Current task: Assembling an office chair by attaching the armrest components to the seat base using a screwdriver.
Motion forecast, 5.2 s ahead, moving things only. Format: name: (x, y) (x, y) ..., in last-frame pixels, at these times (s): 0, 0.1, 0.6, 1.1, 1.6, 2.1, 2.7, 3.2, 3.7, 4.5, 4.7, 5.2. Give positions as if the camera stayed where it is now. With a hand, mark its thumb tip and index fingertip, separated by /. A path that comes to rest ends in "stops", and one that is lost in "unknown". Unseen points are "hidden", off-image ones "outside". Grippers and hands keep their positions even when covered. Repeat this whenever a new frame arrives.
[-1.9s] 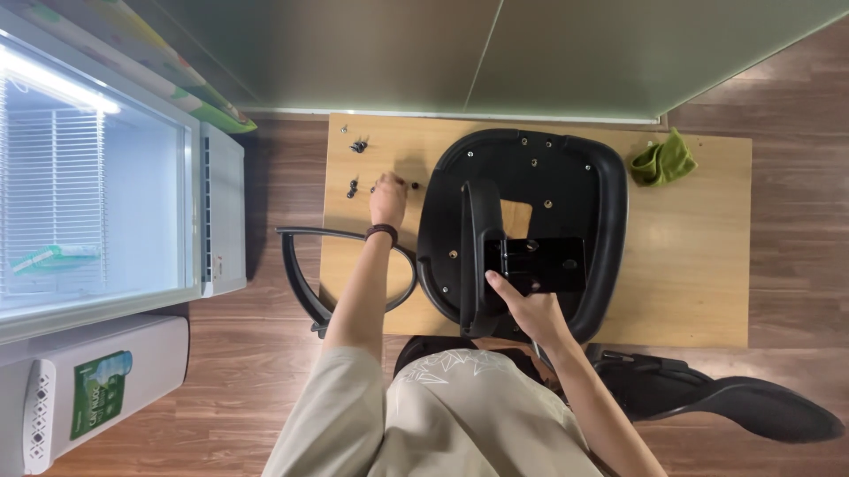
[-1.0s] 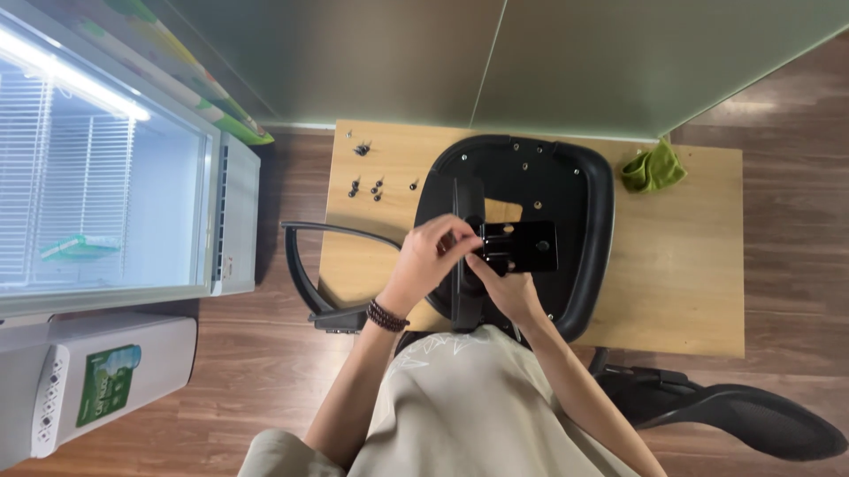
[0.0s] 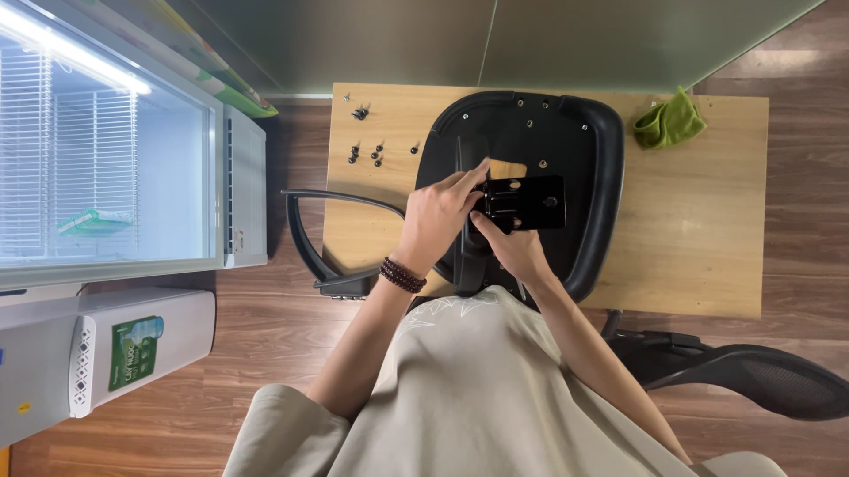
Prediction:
left hand: (479, 193)/(486, 159) (480, 197)/(487, 153) (478, 195)/(481, 185) (474, 195)/(478, 175) (480, 199)/(479, 168) (484, 197)/(478, 156) (486, 199)/(479, 154) (482, 205)/(491, 166) (483, 201)/(487, 175) (478, 199)/(483, 155) (486, 201)/(478, 147) (477, 196)/(486, 157)
right hand: (476, 214)/(475, 216) (476, 214)/(475, 216) (475, 214)/(475, 220) (475, 218)/(475, 223) (476, 220)/(477, 227) (476, 221)/(480, 228) (479, 220)/(481, 226) (477, 221)/(477, 222) (478, 221)/(482, 232) stops

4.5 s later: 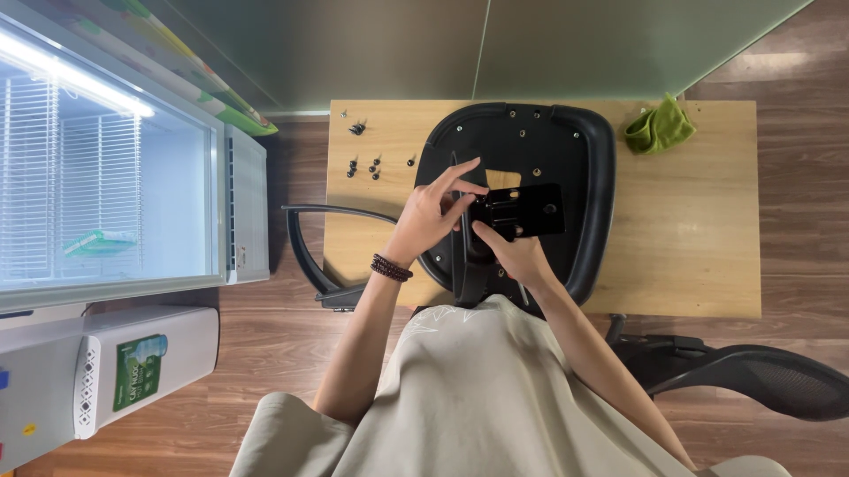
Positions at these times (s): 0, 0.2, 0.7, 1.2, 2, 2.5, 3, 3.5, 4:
orange and blue screwdriver: hidden hidden hidden hidden (532, 247) (587, 158) (531, 166) (527, 165) (522, 166)
left hand: (473, 202)/(476, 159) (481, 204)/(471, 151) (472, 199)/(479, 161) (476, 208)/(452, 193) (472, 211)/(478, 205) (478, 216)/(481, 210) stops
right hand: (478, 225)/(480, 231) (477, 226)/(480, 234) (478, 226)/(479, 235) (479, 225)/(476, 226) (508, 263)/(510, 232) (622, 135)/(639, 126) (534, 152)/(553, 129) (525, 155)/(546, 130) (514, 157)/(542, 123)

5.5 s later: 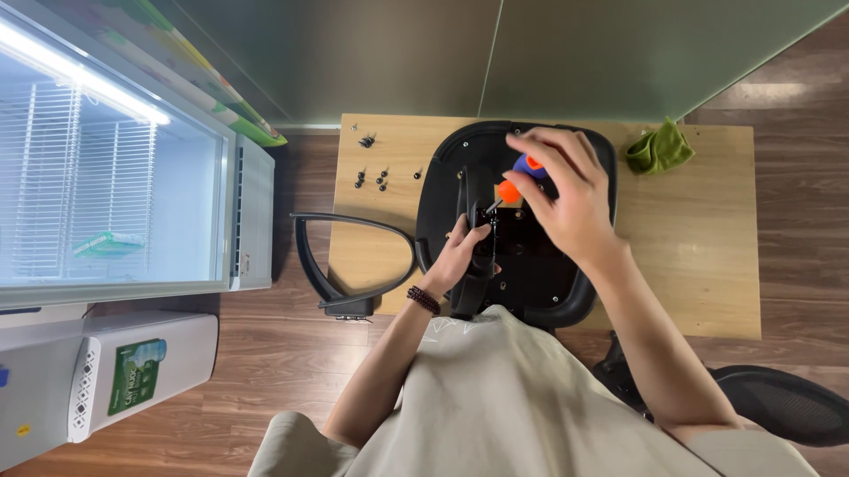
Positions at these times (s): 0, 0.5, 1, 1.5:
right hand: (511, 172)/(514, 139) (530, 173)/(527, 120) (505, 192)/(509, 160) (494, 183)/(495, 145)

